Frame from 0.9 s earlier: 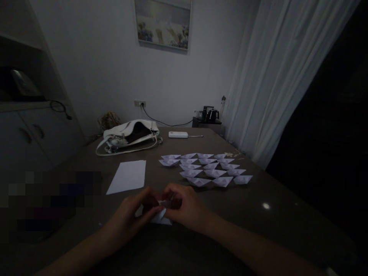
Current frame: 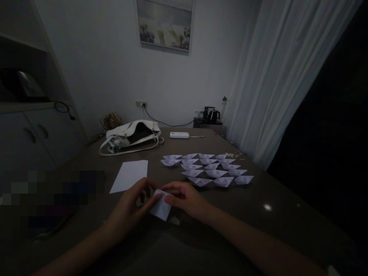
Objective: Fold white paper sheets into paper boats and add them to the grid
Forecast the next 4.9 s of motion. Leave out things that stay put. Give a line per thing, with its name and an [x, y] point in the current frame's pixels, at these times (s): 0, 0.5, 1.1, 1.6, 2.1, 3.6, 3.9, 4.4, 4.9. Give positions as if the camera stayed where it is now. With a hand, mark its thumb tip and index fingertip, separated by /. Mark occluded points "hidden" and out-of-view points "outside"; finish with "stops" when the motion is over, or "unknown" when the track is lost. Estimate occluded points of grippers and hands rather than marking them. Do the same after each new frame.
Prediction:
folded white paper: [162, 205] [162, 200] [162, 205] [164, 200] [164, 193] [166, 192] [168, 192] [169, 197] [166, 207]
left hand: [160, 193]/[158, 189] [162, 192]/[157, 197] [163, 196]/[161, 206] [161, 192]/[158, 204] [158, 194]/[161, 198] [166, 200]/[161, 213] [167, 201]/[163, 212] [166, 204]/[164, 216] [168, 204]/[162, 212]
right hand: [163, 200]/[160, 191] [164, 197]/[166, 193] [164, 198]/[168, 202] [169, 191]/[168, 197] [168, 191]/[167, 190] [165, 193]/[167, 198] [170, 183]/[171, 199] [175, 180]/[178, 200] [166, 192]/[170, 201]

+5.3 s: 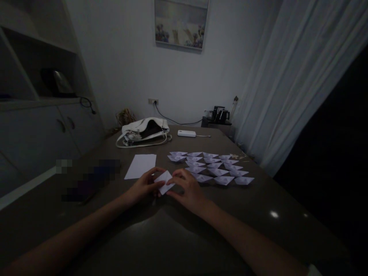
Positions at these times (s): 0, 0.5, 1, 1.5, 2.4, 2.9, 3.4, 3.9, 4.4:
left hand: [168, 182]/[166, 173] [168, 183]/[168, 177] [165, 188]/[169, 175] [165, 182]/[168, 174] [165, 178]/[160, 178] [165, 178]/[159, 179] [165, 178]/[160, 178] [169, 182]/[168, 185] [170, 185]/[172, 178]
right hand: [168, 193]/[167, 185] [168, 191]/[168, 185] [170, 186]/[170, 178] [172, 184]/[171, 178] [174, 178]/[177, 180] [174, 178]/[178, 179] [175, 177]/[178, 179] [173, 180]/[176, 181] [172, 181]/[173, 181]

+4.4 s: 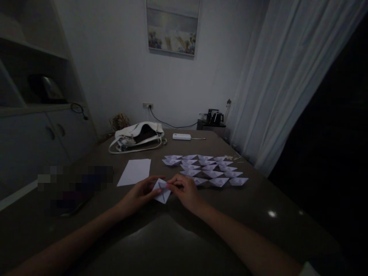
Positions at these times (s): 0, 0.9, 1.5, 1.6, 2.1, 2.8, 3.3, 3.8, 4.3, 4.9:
left hand: [164, 190]/[167, 183] [163, 190]/[164, 190] [162, 186]/[163, 188] [162, 186]/[163, 188] [163, 190]/[164, 190] [162, 190]/[164, 188] [163, 190]/[164, 188] [164, 187]/[162, 191] [163, 187]/[160, 194] [162, 186]/[156, 198]

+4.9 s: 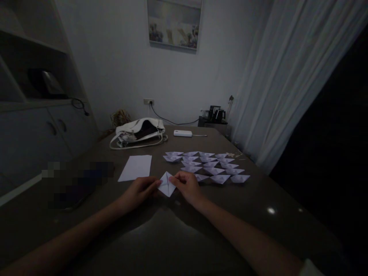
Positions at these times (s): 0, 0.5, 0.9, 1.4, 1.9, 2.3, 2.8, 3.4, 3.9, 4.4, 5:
folded white paper: [167, 184] [164, 192] [165, 192] [168, 184] [169, 187] [164, 184] [162, 184] [163, 184] [164, 184] [162, 184] [162, 187]
left hand: [162, 182]/[157, 194] [165, 187]/[161, 196] [167, 191]/[162, 197] [164, 180]/[158, 193] [165, 184]/[159, 195] [164, 183]/[157, 193] [162, 179]/[160, 178] [161, 187]/[167, 171] [162, 189]/[169, 178] [163, 189]/[168, 187] [165, 190]/[163, 199]
right hand: [169, 178]/[172, 184] [164, 185]/[168, 194] [165, 184]/[169, 194] [169, 178]/[171, 187] [166, 182]/[170, 191] [168, 178]/[170, 189] [168, 181]/[167, 177] [166, 186]/[165, 179] [165, 185]/[164, 177] [167, 181]/[166, 179] [166, 181]/[165, 183]

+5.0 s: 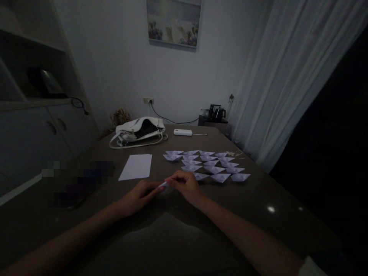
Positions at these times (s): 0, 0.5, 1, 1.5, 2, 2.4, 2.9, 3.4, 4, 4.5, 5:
folded white paper: [163, 186] [163, 193] [163, 195] [165, 189] [167, 186] [166, 193] [161, 199] [158, 195] [161, 197] stops
left hand: [166, 189]/[164, 198] [164, 190]/[162, 198] [165, 190]/[160, 205] [164, 185]/[161, 200] [163, 184]/[159, 199] [166, 191]/[159, 202] [164, 193]/[158, 199] [163, 188]/[157, 201] [164, 191]/[159, 199] [164, 190]/[159, 199] [164, 192]/[161, 195]
right hand: [166, 180]/[165, 182] [167, 179]/[170, 186] [165, 183]/[169, 191] [168, 178]/[173, 188] [170, 175]/[173, 185] [167, 179]/[175, 191] [165, 184]/[166, 190] [168, 182]/[165, 183] stops

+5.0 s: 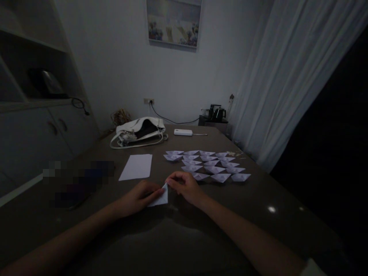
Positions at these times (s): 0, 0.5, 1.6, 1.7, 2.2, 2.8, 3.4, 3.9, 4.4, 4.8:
folded white paper: [162, 196] [164, 198] [157, 197] [158, 195] [166, 181] [162, 186] [163, 189] stops
left hand: [164, 192]/[161, 195] [166, 195]/[160, 207] [162, 186]/[155, 201] [164, 188]/[158, 202] [164, 186]/[160, 202] [164, 189]/[170, 181] stops
right hand: [166, 180]/[165, 184] [165, 183]/[167, 187] [158, 200]/[162, 208] [159, 196]/[163, 206] [164, 184]/[164, 194] [164, 186]/[162, 190] [162, 188]/[167, 190] stops

